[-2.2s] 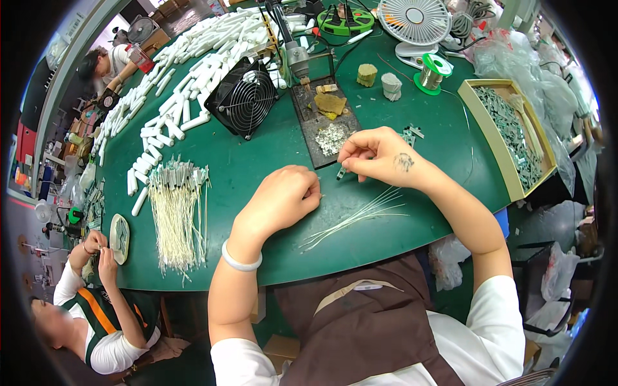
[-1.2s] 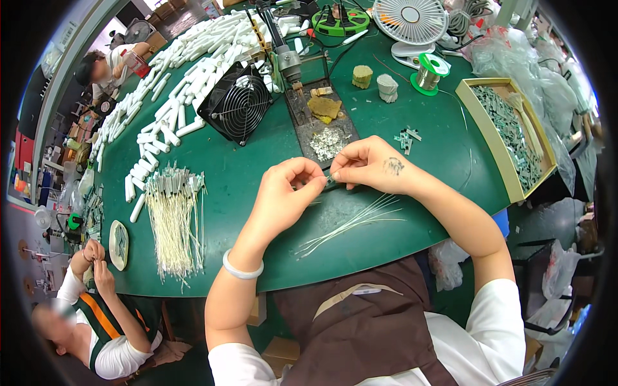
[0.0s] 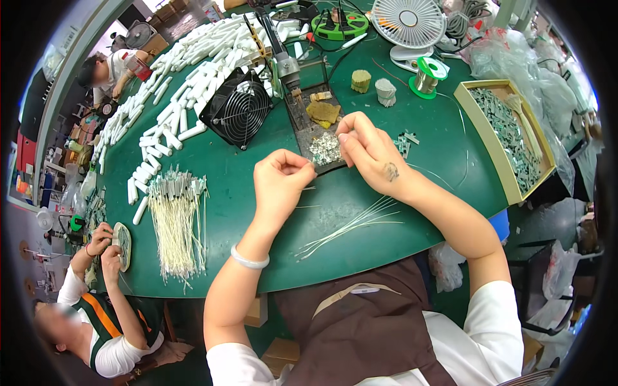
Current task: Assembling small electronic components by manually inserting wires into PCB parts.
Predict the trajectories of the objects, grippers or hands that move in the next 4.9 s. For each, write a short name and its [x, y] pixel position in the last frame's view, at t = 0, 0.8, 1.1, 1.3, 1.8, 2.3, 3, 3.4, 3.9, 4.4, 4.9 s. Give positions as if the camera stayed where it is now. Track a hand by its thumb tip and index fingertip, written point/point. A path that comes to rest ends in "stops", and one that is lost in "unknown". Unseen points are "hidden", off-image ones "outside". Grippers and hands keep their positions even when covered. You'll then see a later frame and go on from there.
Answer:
small green circuit board: [313, 164] [314, 135] [315, 132] [314, 131] [314, 132] [315, 133] [316, 130] [307, 132] [319, 151] [331, 171] hidden
strand of solder wire: [466, 166] [464, 163] [463, 163] [462, 162] [462, 163] [462, 162] [461, 163] [461, 160] [428, 172] [450, 152] [449, 147]
left hand: [311, 166]/[308, 167] [309, 140]/[305, 140] stops
right hand: [340, 143]/[339, 136] [333, 139]/[334, 135] [332, 140]/[336, 136] [332, 140]/[335, 136] [332, 139]/[332, 133] [332, 141]/[335, 137] [332, 140]/[334, 136] [332, 141]/[337, 137] [353, 160]/[355, 157] [352, 191]/[353, 192] [361, 200]/[358, 202]

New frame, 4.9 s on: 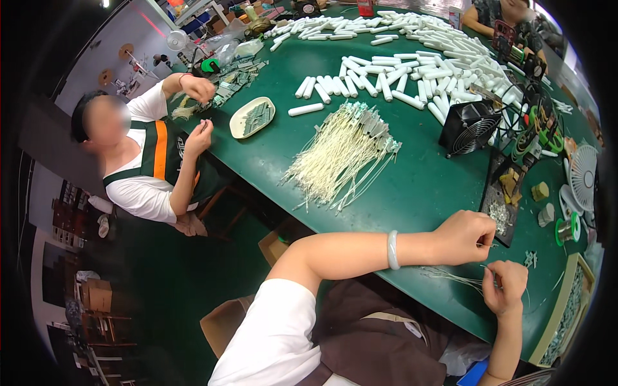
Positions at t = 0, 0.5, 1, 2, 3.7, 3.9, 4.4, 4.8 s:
strand of solder wire: [556, 287] [557, 283] [556, 285] [555, 288] [542, 305] stops
long white wire: hidden hidden hidden hidden hidden [458, 270] [458, 267] [469, 261]
right hand: [488, 271]/[491, 271] [488, 270]/[490, 269] [493, 266]/[495, 265] [502, 259]/[503, 253] [482, 261]/[486, 254] [460, 281]/[462, 277] [463, 278]/[466, 277] [472, 273]/[473, 271]

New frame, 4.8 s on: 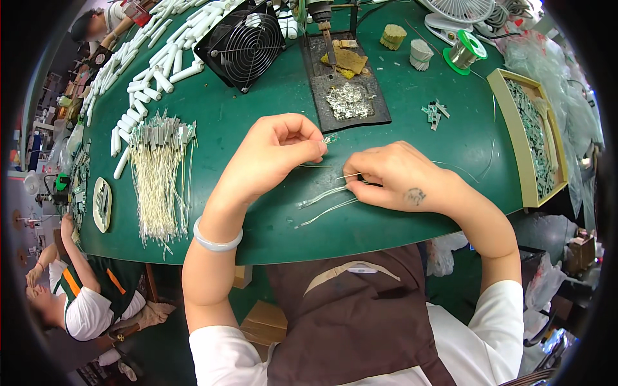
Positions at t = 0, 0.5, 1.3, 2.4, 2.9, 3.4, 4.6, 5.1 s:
small green circuit board: [329, 140] [342, 186] [347, 177] [344, 142] [343, 139] [342, 137] [338, 137] [336, 114]
strand of solder wire: [488, 166] [491, 166] [499, 164] [498, 163] [497, 163] [497, 164] [494, 166] [499, 158]
long white wire: [345, 177] [338, 182] [304, 208] [300, 196] [296, 211] [299, 210] [291, 223] [293, 198]
left hand: [324, 147]/[321, 149] [328, 193]/[326, 191] [335, 182]/[333, 180] [336, 148]/[337, 147] [341, 143]/[343, 145] [339, 139]/[340, 142] [336, 141]/[336, 143] [323, 119]/[325, 120]
right hand: [360, 187]/[361, 182] [358, 180]/[357, 170] [370, 165]/[370, 162] [363, 145]/[366, 144] [358, 143]/[360, 139] [355, 144]/[354, 136] [347, 131]/[354, 134] [357, 102]/[363, 103]

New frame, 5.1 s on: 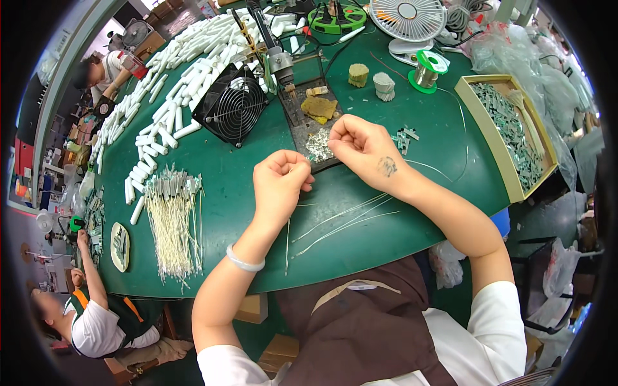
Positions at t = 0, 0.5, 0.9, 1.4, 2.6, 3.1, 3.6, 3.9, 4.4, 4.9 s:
small green circuit board: [314, 156] [311, 138] [307, 130] [310, 128] [305, 126] [284, 128] [295, 147] [295, 152] [313, 167] [313, 163]
long white wire: [288, 232] [290, 212] [291, 207] [292, 205] [295, 202] [278, 204] [269, 217] [268, 223] [278, 228] [277, 231]
short white wire: hidden hidden hidden hidden hidden [301, 186] [305, 180] [299, 186] [316, 162] [317, 156]
left hand: [305, 162]/[307, 163] [306, 139]/[308, 142] [303, 136]/[306, 136] [303, 134]/[305, 135] [302, 128]/[305, 131] [281, 133]/[285, 136] [290, 153]/[292, 154] [291, 159]/[293, 160] [308, 170]/[309, 172] [308, 167]/[308, 170]
right hand: [329, 144]/[334, 144] [331, 139]/[332, 135] [327, 136]/[328, 130] [328, 133]/[329, 127] [327, 133]/[325, 126] [325, 162]/[326, 155] [317, 186]/[320, 182] [319, 188]/[322, 181] [326, 170]/[325, 162] [326, 159]/[329, 156]

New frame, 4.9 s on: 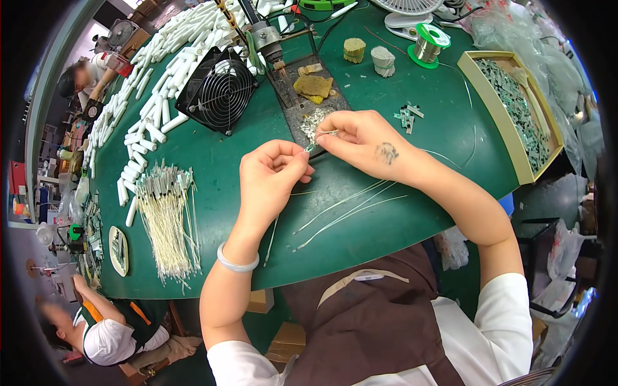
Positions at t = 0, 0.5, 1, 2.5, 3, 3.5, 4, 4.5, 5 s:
small green circuit board: [310, 148] [310, 146] [298, 119] [289, 115] [196, 232] hidden hidden hidden hidden
strand of solder wire: [473, 153] [474, 153] [473, 146] [475, 145] [494, 110] [480, 104] [485, 107] [487, 133] [476, 150]
long white wire: [275, 224] [277, 223] [276, 199] [281, 199] [205, 281] hidden hidden hidden hidden
left hand: [305, 153]/[305, 156] [304, 149]/[306, 152] [293, 121]/[297, 123] [284, 117]/[288, 120] [187, 230]/[189, 237] [146, 190]/[147, 191] [159, 184]/[154, 187] [284, 182]/[277, 180] [303, 196]/[298, 193]
right hand: [324, 142]/[326, 139] [316, 141]/[321, 143] [320, 117]/[328, 114] [334, 93]/[339, 93] [402, 104]/[407, 98] [407, 110]/[412, 103] [407, 115]/[410, 109] [370, 116]/[376, 118] [344, 152]/[340, 148]

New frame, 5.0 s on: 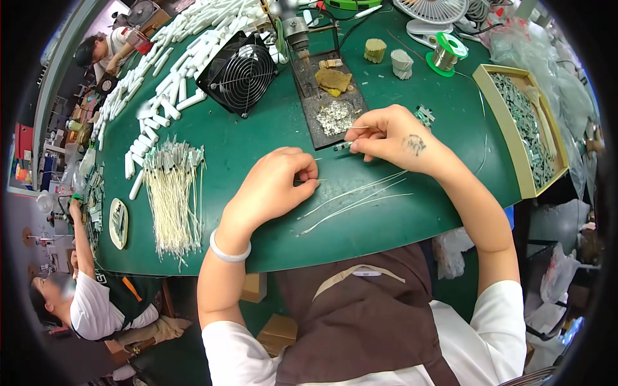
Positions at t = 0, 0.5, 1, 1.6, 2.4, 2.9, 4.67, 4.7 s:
small green circuit board: [343, 146] [337, 159] [336, 156] [334, 154] [323, 130] [321, 105] [317, 180] [318, 178]
short yellowish wire: [321, 180] [323, 157] [333, 157] hidden hidden hidden hidden hidden
left hand: [312, 184]/[308, 180] [317, 162]/[313, 158] [332, 162]/[327, 162] [331, 159]/[325, 159] [319, 131]/[321, 131] [315, 109]/[317, 110] [313, 189]/[310, 183] [313, 189]/[309, 180]
right hand: [357, 146]/[353, 141] [348, 154]/[350, 154] [345, 153]/[337, 151] [344, 151]/[337, 148] [340, 115]/[339, 107] [338, 109]/[345, 105] [357, 117]/[363, 114] [356, 114]/[362, 112]

